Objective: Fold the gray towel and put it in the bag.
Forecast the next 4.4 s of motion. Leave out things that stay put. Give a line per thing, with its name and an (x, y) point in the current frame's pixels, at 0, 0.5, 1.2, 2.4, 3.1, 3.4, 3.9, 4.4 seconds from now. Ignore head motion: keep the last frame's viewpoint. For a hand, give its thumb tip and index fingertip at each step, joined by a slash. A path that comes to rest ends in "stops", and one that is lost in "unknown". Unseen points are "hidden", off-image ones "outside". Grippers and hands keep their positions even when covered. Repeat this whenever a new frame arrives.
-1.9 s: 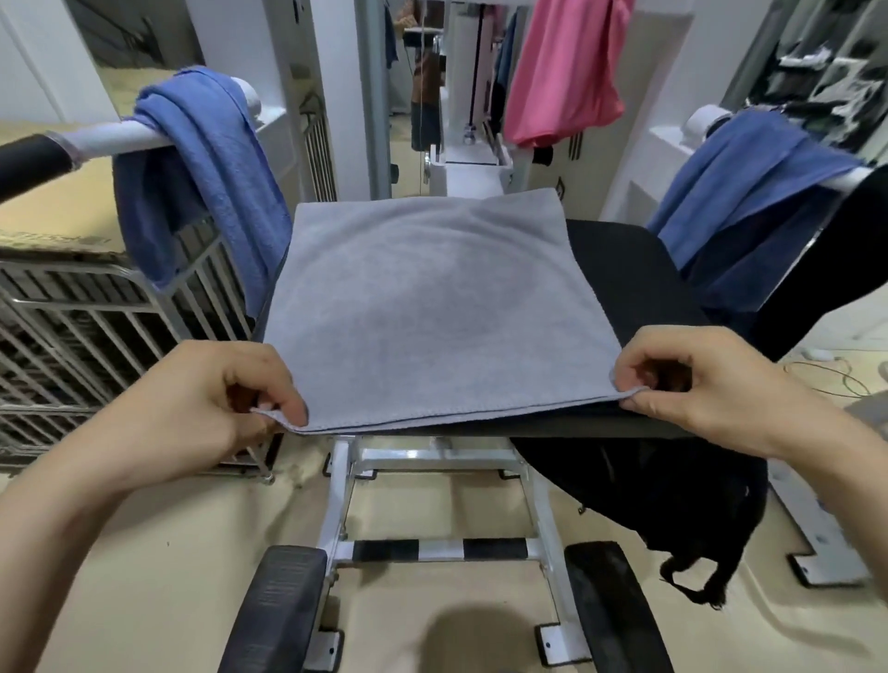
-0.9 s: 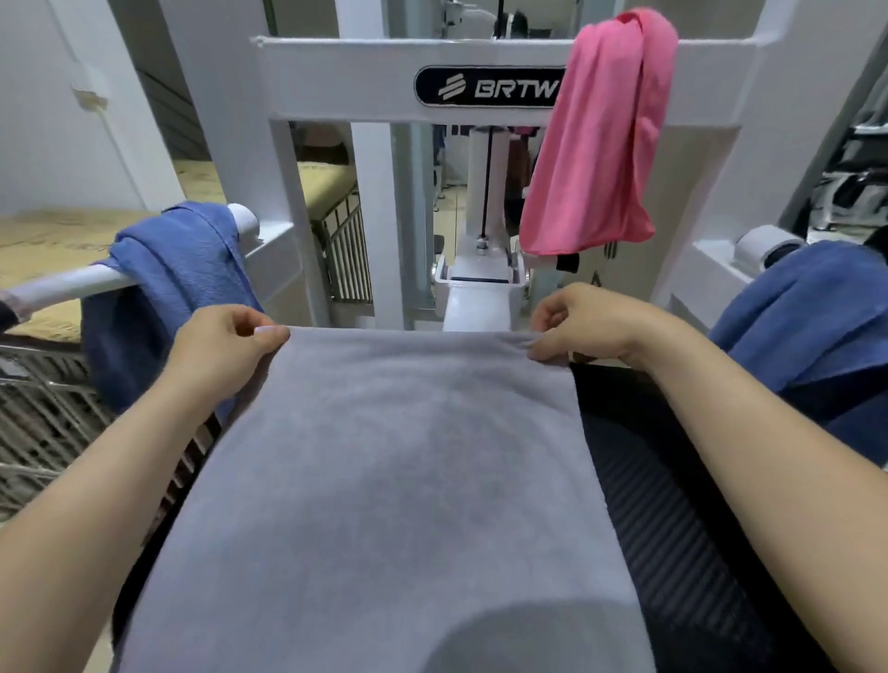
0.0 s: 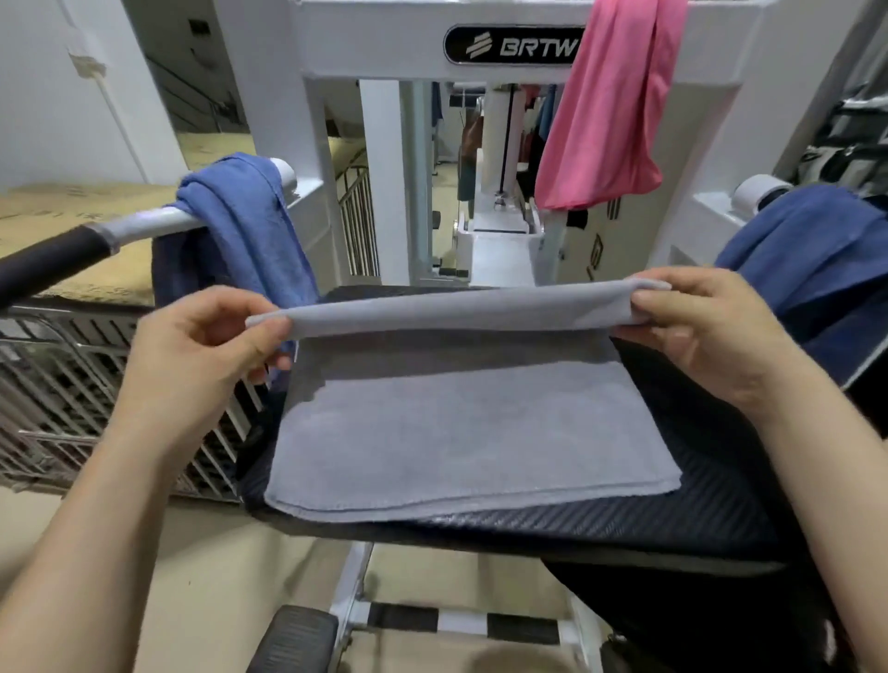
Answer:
gray towel: (465, 395) (458, 430) (464, 430) (406, 388) (418, 481) (421, 431) (427, 441) (417, 497)
left hand: (287, 319)/(284, 321) (301, 523)/(287, 518) (348, 383)/(318, 362) (331, 543)/(379, 516) (361, 390)/(352, 440) (365, 330)/(338, 371) (383, 355)/(355, 347) (402, 426)/(397, 358)
right hand: (629, 299)/(615, 298) (673, 484)/(640, 467) (535, 368)/(533, 328) (475, 482)/(446, 458) (450, 403)/(451, 423) (428, 369)/(422, 345) (428, 380)/(441, 344) (439, 443)/(425, 378)

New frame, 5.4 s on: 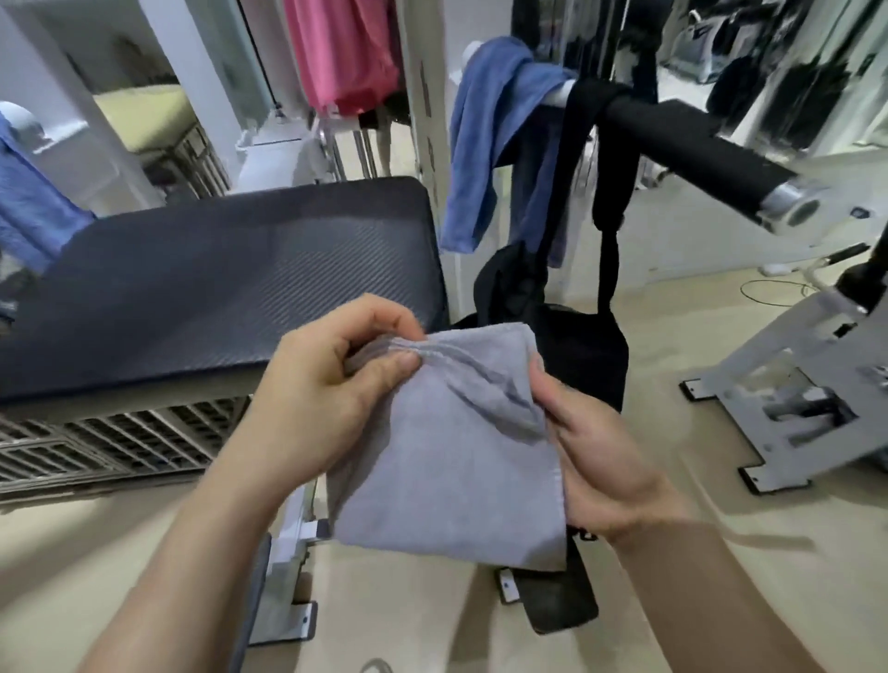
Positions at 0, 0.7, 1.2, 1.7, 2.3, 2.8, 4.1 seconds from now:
gray towel: (455, 447) (609, 476) (535, 365) (599, 345) (659, 454) (729, 521) (603, 549)
black bag: (562, 347) (562, 347) (542, 387) (585, 407) (727, 407) outside outside
left hand: (416, 358)/(423, 348) (560, 400)/(568, 409) (498, 420)/(516, 410) (583, 496)/(535, 469) (714, 544)/(761, 528) outside outside
right hand: (508, 359)/(447, 370) (612, 433)/(604, 418) (564, 328)/(534, 311) (628, 340)/(617, 329) (659, 445)/(659, 454) (729, 499)/(720, 510) (633, 581)/(616, 546)

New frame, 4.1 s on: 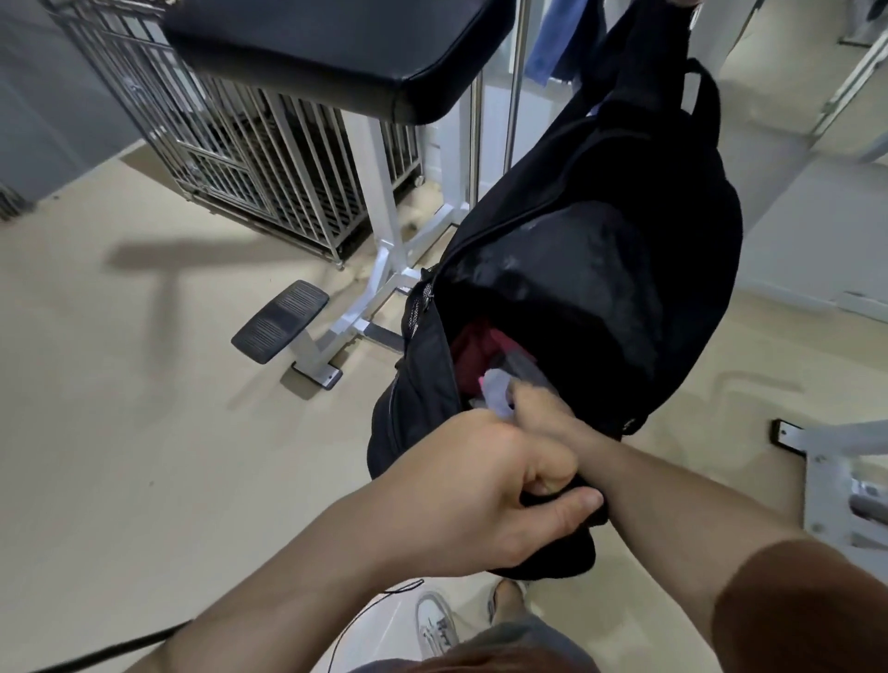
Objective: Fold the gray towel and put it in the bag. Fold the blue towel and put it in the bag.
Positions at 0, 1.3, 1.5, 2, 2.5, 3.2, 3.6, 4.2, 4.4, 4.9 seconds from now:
gray towel: (499, 391) (515, 344) (515, 344) hidden hidden hidden hidden hidden hidden hidden
black bag: (562, 319) (587, 303) (580, 292) (612, 274) (739, 233) (602, 248) (804, 96) (778, 8) (436, 321) (436, 321)
blue towel: (566, 39) (566, 39) (566, 39) (566, 39) (566, 39) (566, 39) (566, 39) outside outside outside
left hand: (593, 487)/(514, 487) (556, 385)/(493, 395) (545, 392)/(501, 398) (616, 265)/(607, 239) (651, 160)/(650, 135) outside outside outside outside outside
right hand: (501, 417)/(513, 398) (574, 325)/(567, 339) (729, 204)/(781, 136) (641, 207)/(630, 186) (726, 181)/(673, 187) outside outside outside outside outside

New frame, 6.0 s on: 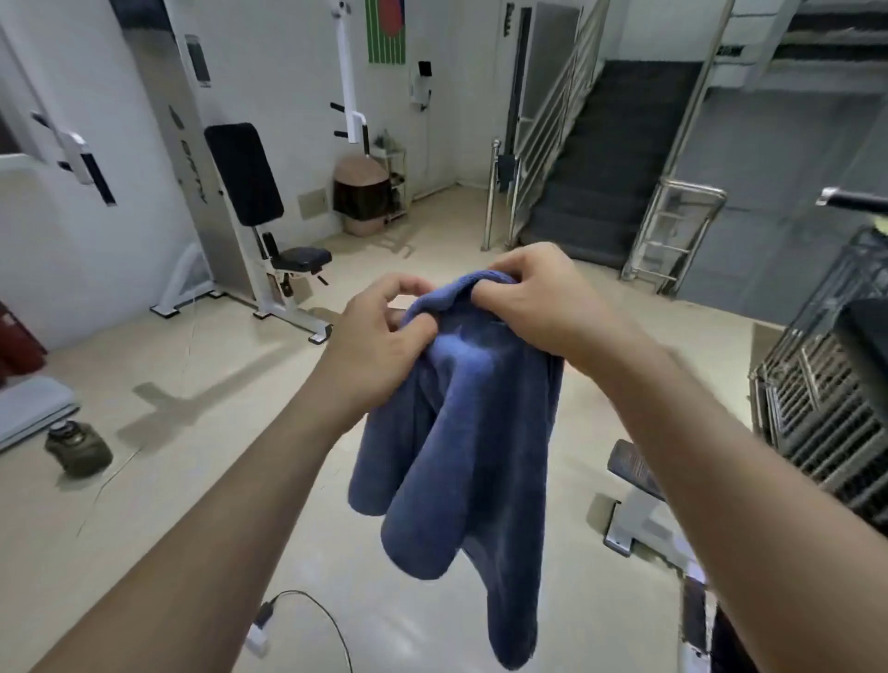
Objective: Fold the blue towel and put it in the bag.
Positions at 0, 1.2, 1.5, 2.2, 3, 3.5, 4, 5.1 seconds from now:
blue towel: (465, 437) (665, 280) (706, 314) outside outside outside outside outside
left hand: (435, 321)/(443, 293) (636, 212)/(614, 226) (678, 243)/(674, 246) outside outside outside outside outside
right hand: (474, 292)/(483, 309) (768, 255)/(762, 261) (815, 293)/(811, 307) outside outside outside outside outside

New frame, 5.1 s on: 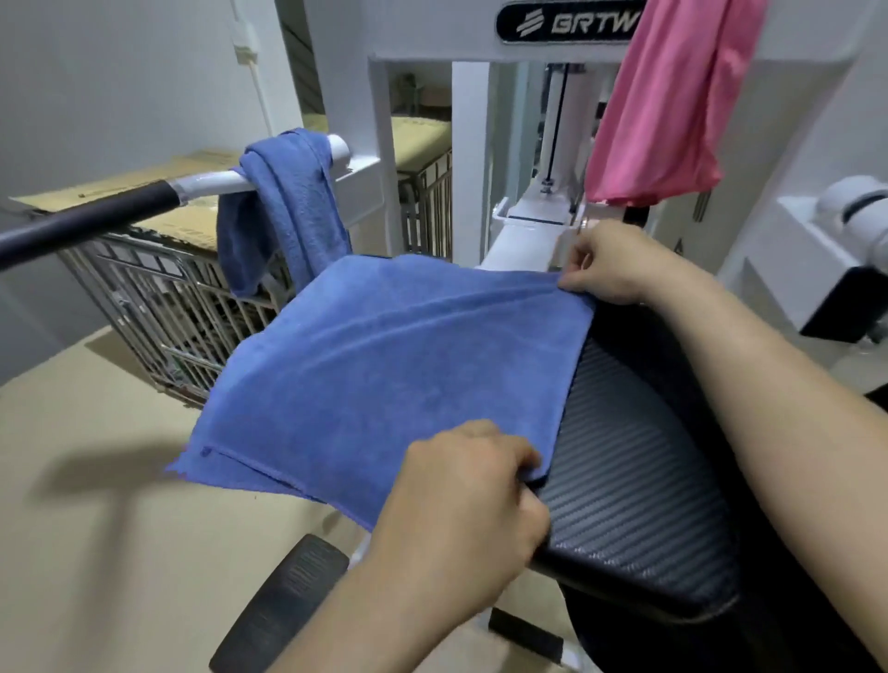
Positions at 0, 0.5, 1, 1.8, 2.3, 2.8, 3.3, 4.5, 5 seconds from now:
blue towel: (395, 382) (530, 439) (525, 423) (492, 433) (493, 445) (488, 414) (369, 27) (450, 391) (450, 420)
left hand: (517, 486)/(530, 471) (433, 374)/(422, 372) (405, 374)/(380, 393) (382, 271)/(388, 250) (402, 283)/(391, 283) (377, 246)/(370, 249) outside (244, 493)/(226, 494) (255, 322)/(268, 324)
right hand: (561, 283)/(572, 284) (497, 271)/(490, 269) (473, 224)/(473, 227) (462, 282)/(455, 263) (605, 325)/(623, 318) (642, 292)/(647, 264) outside (635, 484)/(629, 501) (445, 337)/(436, 334)

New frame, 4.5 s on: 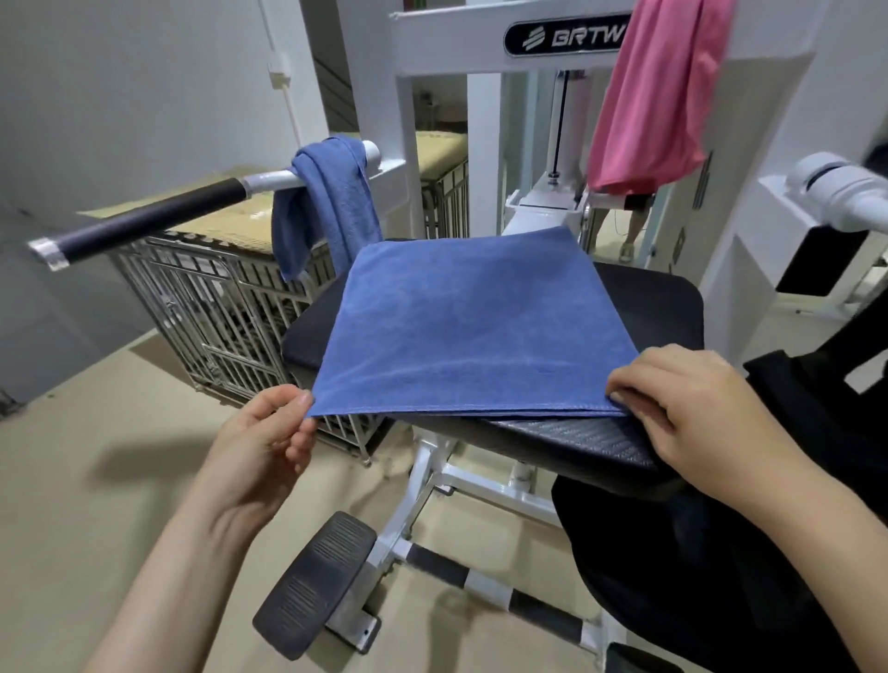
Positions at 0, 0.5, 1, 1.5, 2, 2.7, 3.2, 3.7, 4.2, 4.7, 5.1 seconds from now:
blue towel: (472, 326) (472, 349) (475, 350) (482, 350) (461, 321) (436, 315) (441, 316) (453, 336) (445, 290) (412, 276) (413, 294)
left hand: (314, 401)/(302, 398) (315, 281)/(326, 282) (372, 266)/(367, 250) (368, 244)/(361, 241) (356, 205)/(360, 202) (293, 334)/(312, 318) (283, 368)/(317, 360) (377, 280)/(373, 280) (352, 289)/(356, 261) (333, 339)/(361, 298) (344, 359)/(364, 354)
right hand: (620, 390)/(615, 403) (467, 284)/(460, 285) (462, 259)/(454, 244) (512, 255)/(513, 240) (532, 188)/(534, 186) (589, 340)/(562, 323) (593, 362)/(567, 334) (517, 272)/(529, 264) (500, 188)/(498, 181) (356, 346)/(376, 300) (448, 374)/(421, 372)

